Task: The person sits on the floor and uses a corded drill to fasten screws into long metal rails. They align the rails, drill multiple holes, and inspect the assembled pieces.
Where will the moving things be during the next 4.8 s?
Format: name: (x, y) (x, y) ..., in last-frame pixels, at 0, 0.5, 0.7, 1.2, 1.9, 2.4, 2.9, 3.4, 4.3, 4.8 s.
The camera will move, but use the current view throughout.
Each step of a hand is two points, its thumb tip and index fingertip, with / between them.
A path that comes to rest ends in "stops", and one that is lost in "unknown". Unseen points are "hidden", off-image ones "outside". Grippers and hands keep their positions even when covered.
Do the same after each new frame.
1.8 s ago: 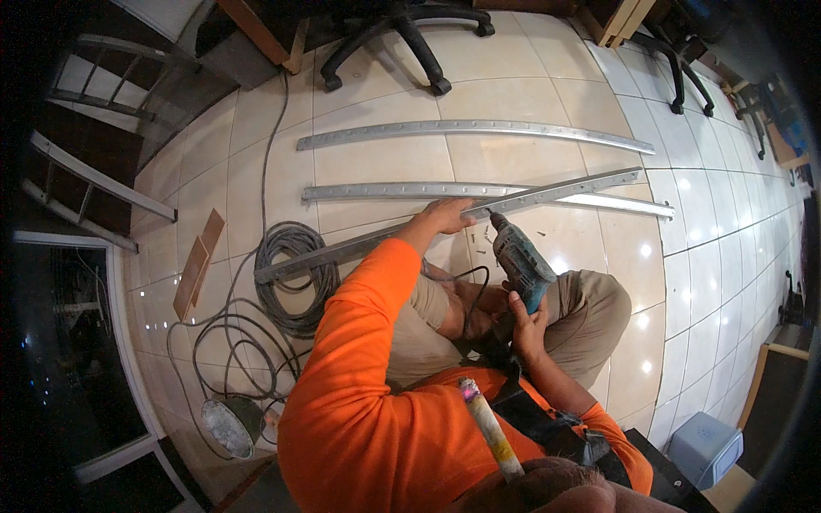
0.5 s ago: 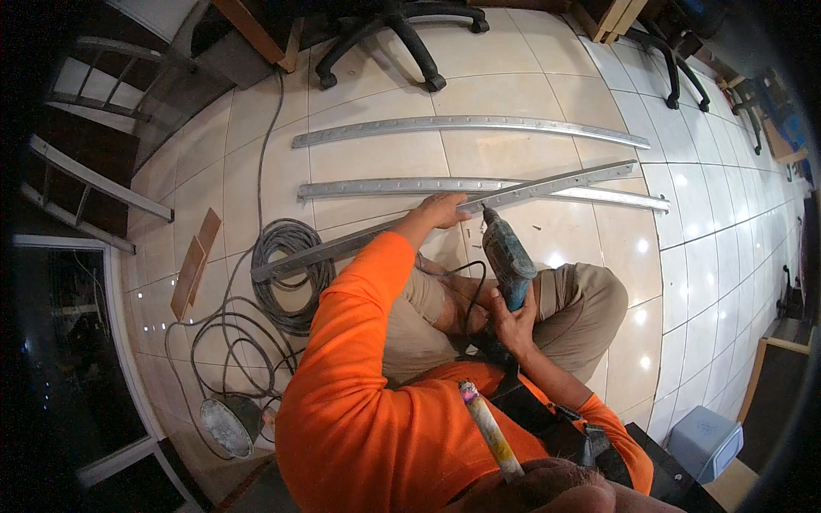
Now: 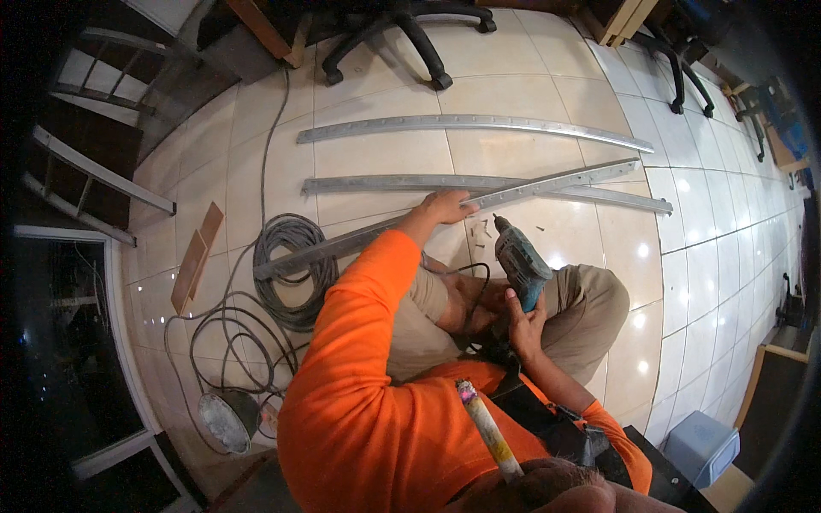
long perforated metal rail: (470, 204) (452, 195) (456, 195) (458, 204) stops
left hand: (475, 211)/(461, 194) (449, 206)/(444, 190) (439, 208)/(442, 194) (460, 210)/(456, 193) (466, 217)/(457, 200) stops
right hand: (508, 290)/(520, 277) (522, 288)/(529, 282) (524, 288)/(529, 281) (523, 279)/(523, 272) stops

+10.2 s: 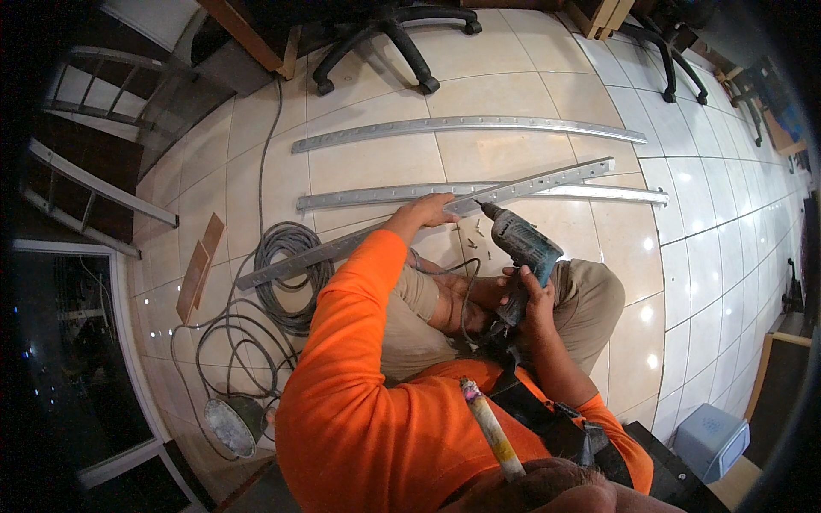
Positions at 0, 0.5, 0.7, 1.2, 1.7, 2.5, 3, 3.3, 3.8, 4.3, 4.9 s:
left hand: (457, 220)/(450, 200) (457, 221)/(450, 199) (458, 222)/(452, 199) (460, 222)/(450, 196) (457, 227)/(451, 203) (457, 228)/(451, 201) (456, 224)/(450, 200) (464, 216)/(460, 194) (469, 195)/(465, 190) (464, 210)/(459, 187) (468, 209)/(455, 196)
right hand: (521, 269)/(518, 265) (503, 280)/(512, 264) (501, 280)/(510, 263) (516, 274)/(519, 264) (505, 275)/(513, 260) (518, 266)/(522, 255) (516, 271)/(520, 258) (519, 282)/(523, 271) (527, 279)/(527, 271) (528, 277)/(528, 269) (523, 274)/(526, 264)

